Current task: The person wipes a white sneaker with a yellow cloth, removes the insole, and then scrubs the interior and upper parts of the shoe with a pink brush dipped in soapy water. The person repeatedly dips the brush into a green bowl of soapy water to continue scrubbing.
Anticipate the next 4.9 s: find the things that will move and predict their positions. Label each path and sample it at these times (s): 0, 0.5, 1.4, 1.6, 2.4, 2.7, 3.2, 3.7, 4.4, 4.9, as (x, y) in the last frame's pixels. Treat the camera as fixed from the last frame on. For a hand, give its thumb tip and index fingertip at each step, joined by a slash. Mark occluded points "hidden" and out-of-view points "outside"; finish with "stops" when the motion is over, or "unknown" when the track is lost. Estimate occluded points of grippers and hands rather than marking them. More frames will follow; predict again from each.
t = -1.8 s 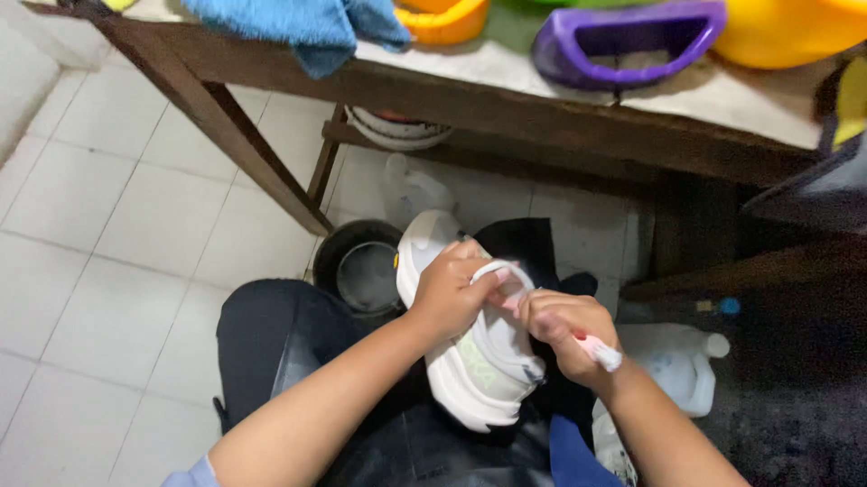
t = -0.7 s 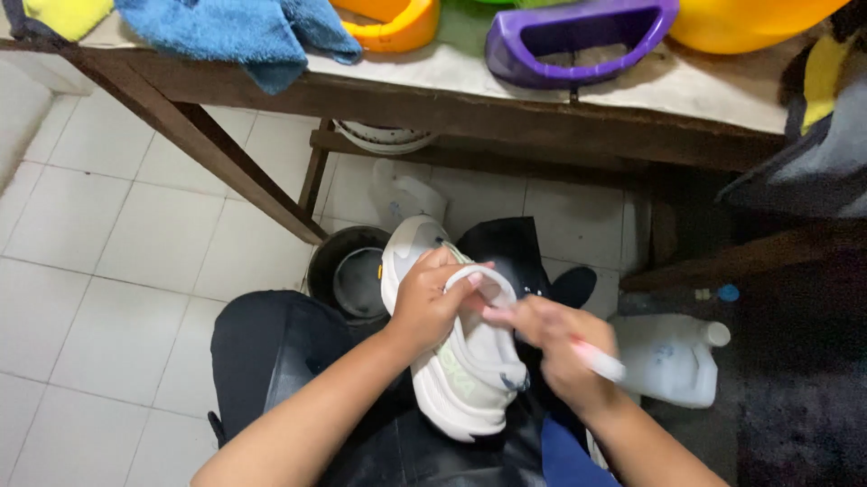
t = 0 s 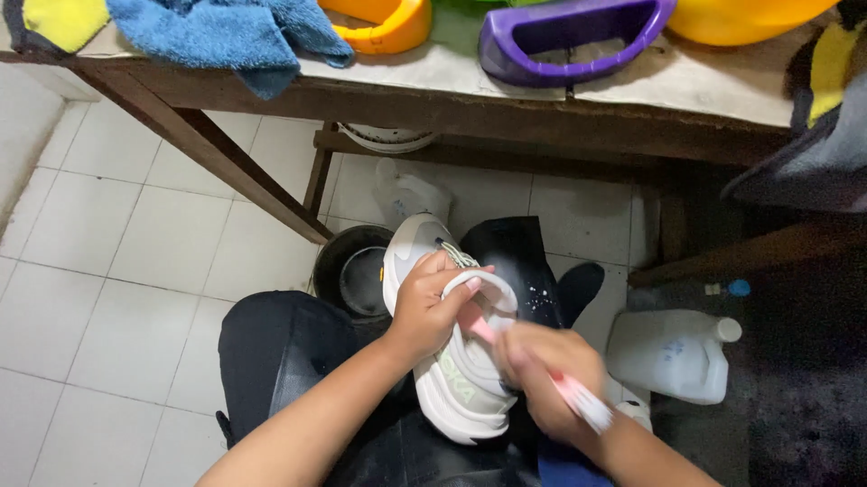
pink long-handled brush: (534, 365) (548, 377) (510, 348) (536, 363) (540, 369) (542, 355) (542, 366) (566, 358) (528, 332) (526, 337)
right hand: (517, 341)/(520, 377) (527, 348)/(537, 387) (498, 340)/(504, 366) (514, 345)/(526, 381) (519, 356)/(534, 388) (532, 346)/(546, 372) (525, 352)/(538, 384) (560, 348)/(572, 379) (522, 316)/(501, 336) (512, 328)/(520, 361)

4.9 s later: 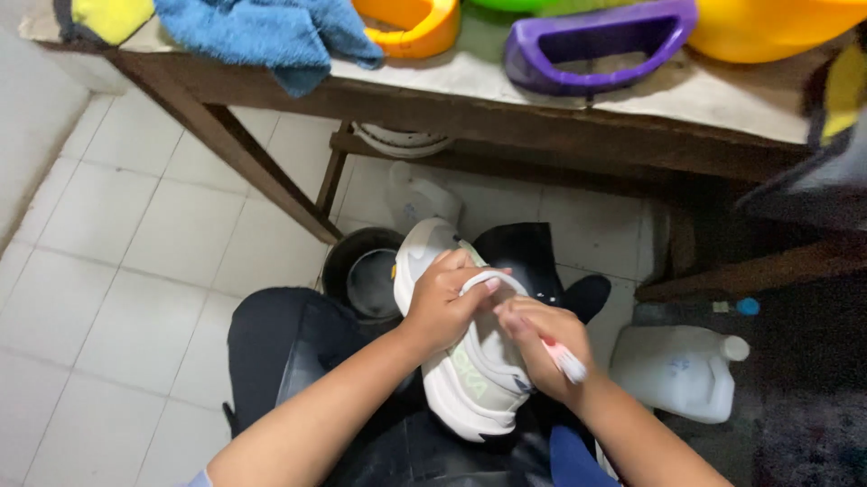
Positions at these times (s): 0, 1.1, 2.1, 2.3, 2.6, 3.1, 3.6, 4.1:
white sneaker: (461, 333) (456, 330) (453, 333) (458, 331) (459, 334) (470, 338) (457, 345) (460, 354)
pink long-handled brush: (534, 334) (582, 361) (522, 331) (515, 332) (505, 311) (538, 330) (550, 407) (559, 445)
left hand: (490, 281)/(506, 272) (470, 265)/(483, 272) (475, 270)/(488, 266) (484, 274)/(491, 269) (482, 274)/(496, 264) (496, 281)/(506, 283) (490, 301)/(507, 290) (485, 311)/(500, 303)
right hand: (520, 324)/(526, 358) (607, 399)/(607, 412) (517, 322)/(525, 359) (500, 317)/(506, 349) (479, 307)/(495, 332) (520, 330)/(526, 355) (513, 399)/(536, 419) (553, 444)/(561, 458)

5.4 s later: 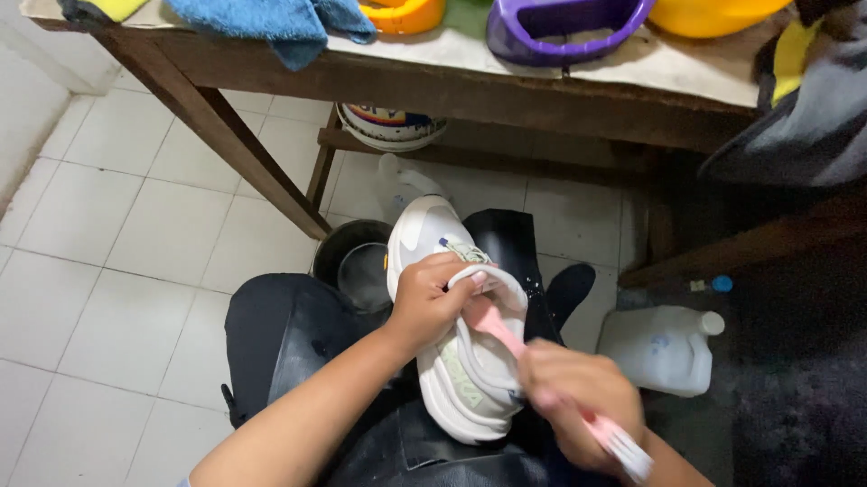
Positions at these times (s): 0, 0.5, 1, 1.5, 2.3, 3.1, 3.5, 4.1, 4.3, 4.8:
pink long-handled brush: (550, 380) (561, 388) (564, 381) (564, 362) (552, 348) (542, 337) (535, 355) (531, 333) (527, 351) (561, 356)
left hand: (478, 276)/(473, 297) (476, 277)/(469, 300) (477, 274)/(471, 297) (479, 272)/(478, 295) (476, 271)/(476, 294) (470, 267)/(469, 293) (474, 270)/(471, 292) (490, 268)/(491, 279) (494, 272)/(493, 280) (481, 271)/(486, 284)
right hand: (551, 373)/(554, 402) (543, 378)/(556, 406) (557, 382)/(562, 406) (568, 368)/(557, 393) (550, 349)/(548, 386) (533, 326)/(535, 365) (515, 345)/(521, 369) (515, 325)/(524, 360) (493, 346)/(506, 355) (536, 336)/(539, 374)

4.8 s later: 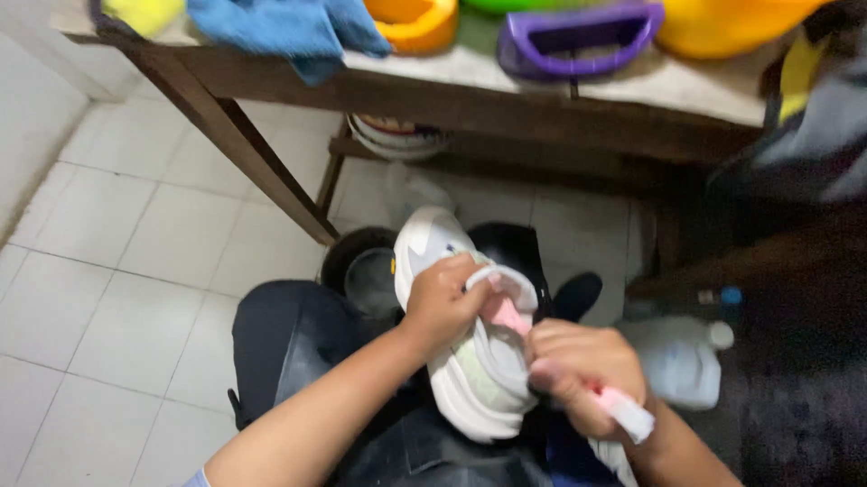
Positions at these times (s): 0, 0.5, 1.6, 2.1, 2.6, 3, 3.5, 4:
pink long-handled brush: (565, 365) (588, 374) (666, 308) (700, 315) (637, 304) (635, 306) (717, 273) (518, 290)
left hand: (486, 279)/(491, 292) (486, 276)/(489, 289) (491, 273)/(494, 281) (485, 271)/(505, 266) (483, 269)/(499, 270) (478, 271)/(501, 272) (472, 260)/(481, 262) (489, 292)/(473, 261)
right hand: (540, 345)/(543, 383) (579, 372)/(598, 403) (605, 295)/(593, 325) (635, 333)/(654, 328) (610, 282)/(600, 323) (560, 283)/(546, 317) (628, 250)/(629, 288) (512, 293)/(523, 292)

